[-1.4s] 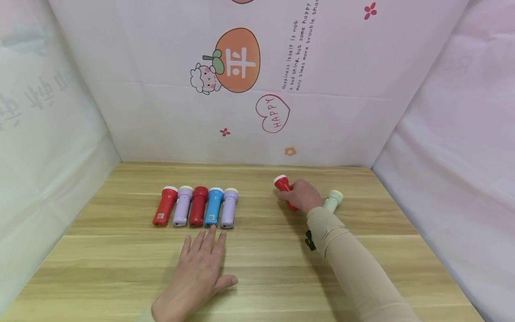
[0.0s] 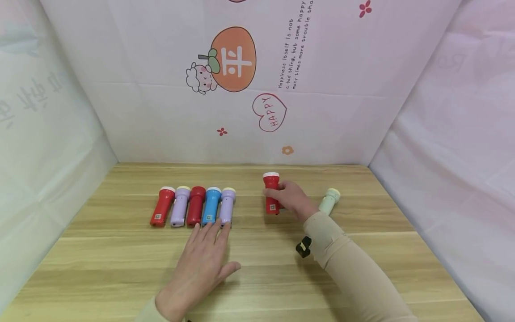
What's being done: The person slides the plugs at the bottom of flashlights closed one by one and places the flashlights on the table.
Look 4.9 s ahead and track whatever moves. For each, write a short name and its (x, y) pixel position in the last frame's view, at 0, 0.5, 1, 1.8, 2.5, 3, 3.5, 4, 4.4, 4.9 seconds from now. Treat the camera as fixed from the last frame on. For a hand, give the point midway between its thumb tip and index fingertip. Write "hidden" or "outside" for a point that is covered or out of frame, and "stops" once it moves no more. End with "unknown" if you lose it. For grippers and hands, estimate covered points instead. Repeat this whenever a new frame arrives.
red flashlight with white rim: (272, 193) (263, 196) (254, 201) (246, 205) (243, 207) stops
left hand: (239, 243) (243, 235) (246, 230) (248, 226) (247, 224) stops
right hand: (273, 191) (265, 193) (255, 199) (245, 203) (243, 203) stops

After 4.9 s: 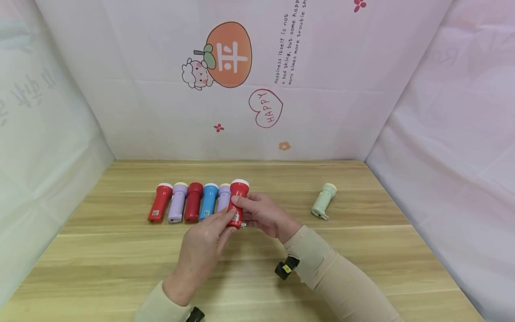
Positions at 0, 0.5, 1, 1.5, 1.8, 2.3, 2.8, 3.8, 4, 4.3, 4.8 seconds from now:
left hand: (240, 220) (240, 221) (239, 221) (239, 214) (239, 215) (239, 218) (240, 218) (244, 225) (241, 225) (237, 226) (233, 237)
right hand: (237, 200) (236, 201) (237, 202) (236, 195) (236, 196) (237, 199) (238, 199) (241, 206) (244, 205) (248, 202) (249, 202)

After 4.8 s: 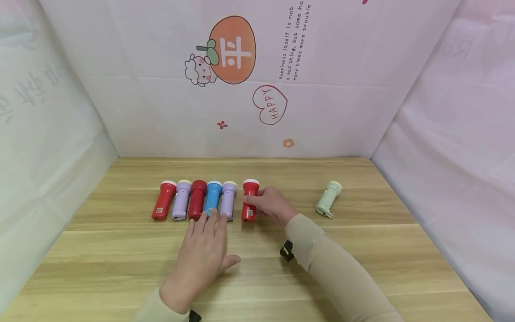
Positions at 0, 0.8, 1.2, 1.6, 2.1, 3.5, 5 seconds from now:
right hand: (252, 200) (248, 201) (249, 203) (249, 203) (249, 203) (248, 202) (292, 183)

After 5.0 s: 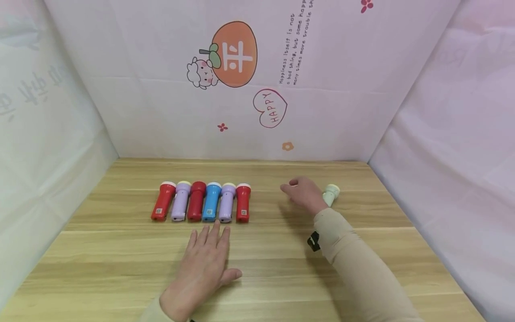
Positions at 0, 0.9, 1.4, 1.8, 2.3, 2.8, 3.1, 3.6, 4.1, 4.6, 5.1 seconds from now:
pale green flashlight: (327, 199) (327, 199) (325, 202) (325, 202) (323, 200) (322, 199) (321, 199) (319, 198) (309, 191) (298, 190) (287, 191)
right hand: (291, 185) (331, 191) (334, 201) (330, 202) (327, 201) (326, 201) (325, 201) (324, 200) (312, 195) (301, 189) (290, 190)

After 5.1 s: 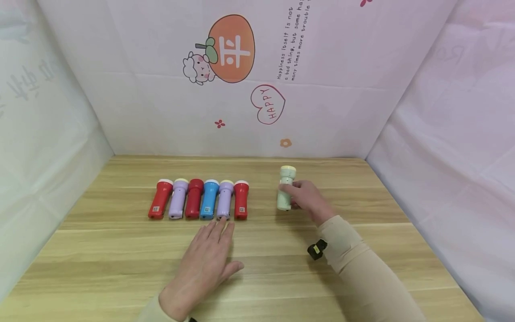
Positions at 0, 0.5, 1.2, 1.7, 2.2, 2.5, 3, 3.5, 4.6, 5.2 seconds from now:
pale green flashlight: (286, 188) (277, 190) (262, 196) (253, 201) (248, 204) stops
left hand: (243, 243) (246, 240) (250, 228) stops
right hand: (288, 187) (280, 189) (264, 195) (253, 201) (248, 204) stops

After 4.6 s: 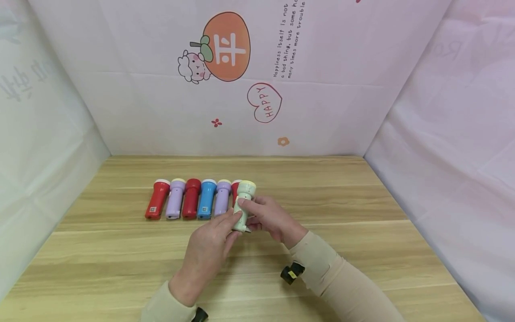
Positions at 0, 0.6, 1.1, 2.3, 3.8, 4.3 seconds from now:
pale green flashlight: (243, 206) (243, 205) (244, 206) (244, 208) (254, 201) (260, 198)
left hand: (246, 224) (246, 224) (245, 224) (245, 224) (243, 229) (237, 231)
right hand: (243, 205) (242, 204) (243, 205) (244, 207) (256, 198) (262, 196)

